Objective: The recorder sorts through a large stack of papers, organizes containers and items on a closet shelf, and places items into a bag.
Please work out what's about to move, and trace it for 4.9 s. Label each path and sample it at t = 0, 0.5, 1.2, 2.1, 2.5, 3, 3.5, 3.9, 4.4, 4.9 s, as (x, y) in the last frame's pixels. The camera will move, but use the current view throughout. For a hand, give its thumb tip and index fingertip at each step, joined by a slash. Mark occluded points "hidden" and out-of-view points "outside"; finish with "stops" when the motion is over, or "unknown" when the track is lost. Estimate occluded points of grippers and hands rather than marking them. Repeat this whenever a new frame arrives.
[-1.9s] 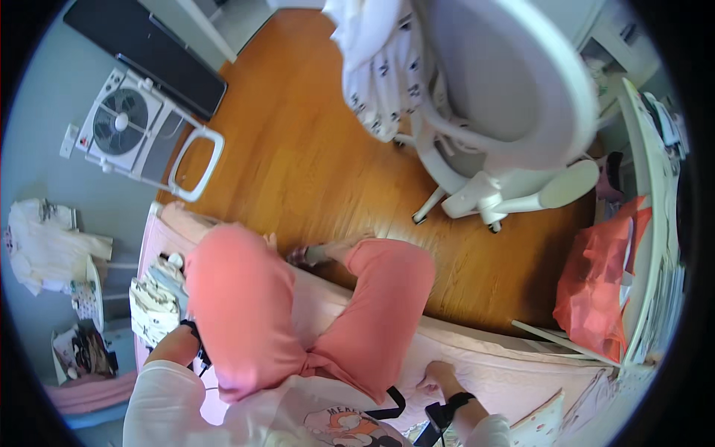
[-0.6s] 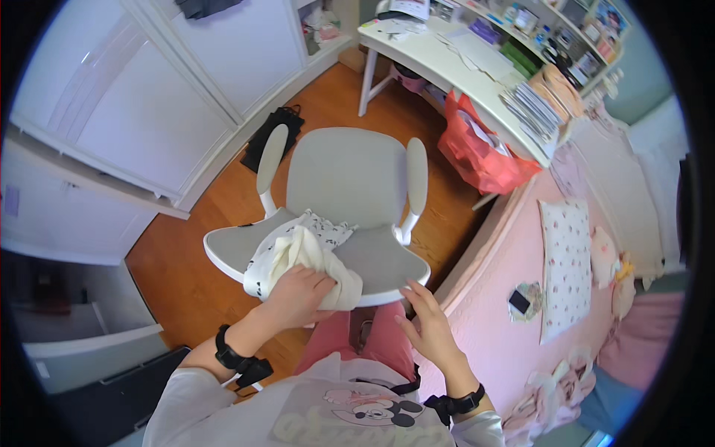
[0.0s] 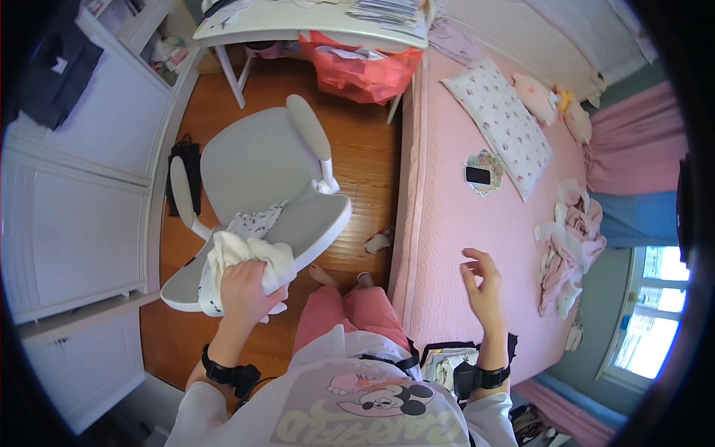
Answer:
grey and white office chair: (263, 207) (263, 196) (260, 193) (257, 198) (256, 195) (262, 184) (264, 195) (242, 228) stops
left hand: (280, 287)/(267, 272) (275, 283)/(262, 270) (281, 288)/(268, 274) (269, 292)/(257, 279) (270, 297)/(254, 277) (349, 240)/(322, 219) (333, 269)/(315, 248) (321, 199)/(303, 190) (321, 113)/(309, 104) (322, 18)/(314, 12)
right hand: (466, 268)/(468, 253) (452, 278)/(455, 263) (424, 280)/(428, 264) (414, 259)/(418, 241) (426, 228)/(428, 211) (441, 142)/(434, 131) (454, 124)/(446, 114) (428, 98)/(423, 89) (411, 67)/(406, 60) (377, 23)/(369, 18)

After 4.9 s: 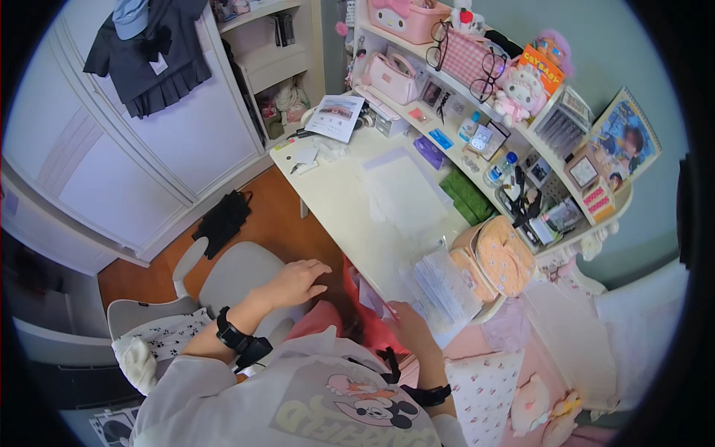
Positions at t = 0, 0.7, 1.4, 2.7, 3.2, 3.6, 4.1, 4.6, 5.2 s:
crumpled white tissue scrap: (333, 151) (333, 151) (350, 163) (356, 185) (401, 304) (391, 331) hidden hidden hidden
left hand: (324, 290)/(329, 271) (345, 202)/(339, 177) (346, 187)/(347, 171) (342, 226)/(353, 229) (353, 275)/(365, 276) (345, 293)/(355, 291) (324, 293)/(332, 287) (328, 295)/(334, 290) (407, 255)/(421, 250)
right hand: (388, 320)/(393, 303) (390, 280)/(396, 269) (381, 249)/(388, 243) (361, 235)/(371, 229) (392, 326)/(398, 323) (383, 341)/(387, 337) (370, 328)/(381, 321) (376, 334)/(387, 324) (404, 337)/(413, 327)

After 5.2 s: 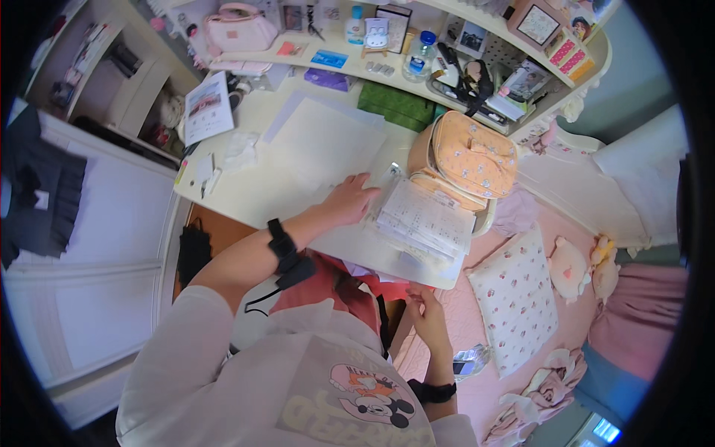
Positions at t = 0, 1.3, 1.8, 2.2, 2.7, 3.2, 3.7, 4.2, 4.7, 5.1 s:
left hand: (363, 208)/(376, 194) (383, 138)/(387, 130) (343, 288)/(355, 291) (326, 276)/(338, 264) (319, 290)/(324, 285) (326, 288)/(328, 282) (357, 247)/(362, 245) (395, 237)/(407, 222) (389, 206)/(379, 203) (393, 212)/(392, 212)
right hand: (408, 301)/(412, 284) (388, 311)/(395, 298) (368, 297)/(369, 286) (395, 310)/(394, 304) (349, 292)/(355, 278) (351, 301)/(358, 283) (429, 279)/(431, 269) (438, 245)/(453, 233) (475, 247)/(454, 252) (470, 241)/(449, 239)

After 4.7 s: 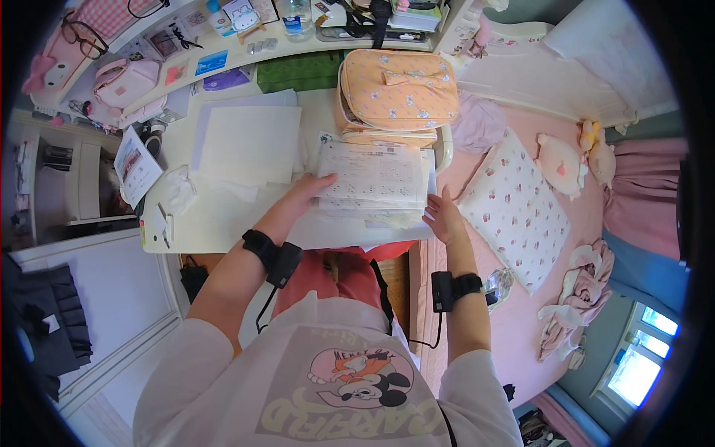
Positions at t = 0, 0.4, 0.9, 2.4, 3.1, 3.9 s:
thick stack of papers: (374, 177) (377, 181) (378, 179) (387, 191) (382, 188) (379, 188)
left hand: (335, 176)/(328, 175) (342, 180)/(343, 180) (345, 187)/(346, 187) (371, 206)/(383, 168) (374, 197)/(390, 166) (373, 203)/(396, 188)
right hand: (445, 183)/(427, 193) (436, 178)/(415, 182) (429, 177)/(411, 182) (397, 206)/(399, 205) (395, 201)/(397, 208) (390, 203)/(399, 208)

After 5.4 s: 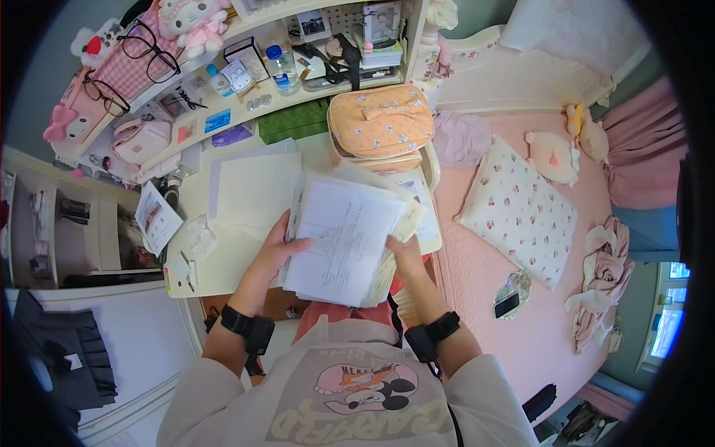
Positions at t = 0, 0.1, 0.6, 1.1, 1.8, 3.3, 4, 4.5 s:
thick stack of papers: (346, 239) (325, 248) (298, 270) (308, 256) (311, 256) (308, 251) (318, 233) (327, 255)
left hand: (305, 245)/(299, 208) (297, 252)/(287, 217) (277, 273)/(283, 258) (299, 280)/(281, 244) (306, 280)/(293, 244) (259, 235)/(273, 216) (294, 242)/(291, 225) (304, 256)/(286, 242)
right hand: (386, 235)/(393, 218) (367, 246)/(368, 227) (328, 236)/(329, 235) (332, 263)/(335, 224) (335, 260)/(338, 226) (337, 266)/(340, 226) (330, 226)/(336, 219) (346, 232)/(355, 227)

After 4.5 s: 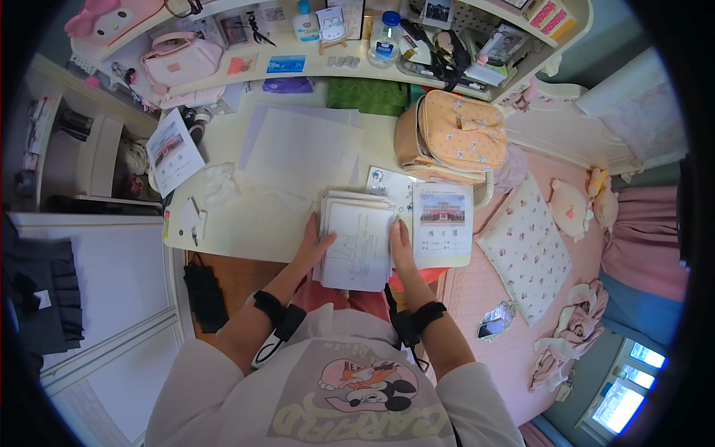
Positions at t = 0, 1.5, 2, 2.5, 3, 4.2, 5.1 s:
left hand: (332, 235)/(314, 214) (348, 260)/(337, 224) (344, 245)/(340, 215) (339, 259)/(340, 251) (306, 257)/(310, 260) (381, 275)/(403, 265) (382, 209)/(382, 208)
right hand: (385, 224)/(389, 219) (372, 267)/(379, 240) (380, 250)/(386, 221) (356, 218)/(364, 203) (418, 250)/(417, 244) (382, 208)/(383, 209) (370, 304)/(369, 295)

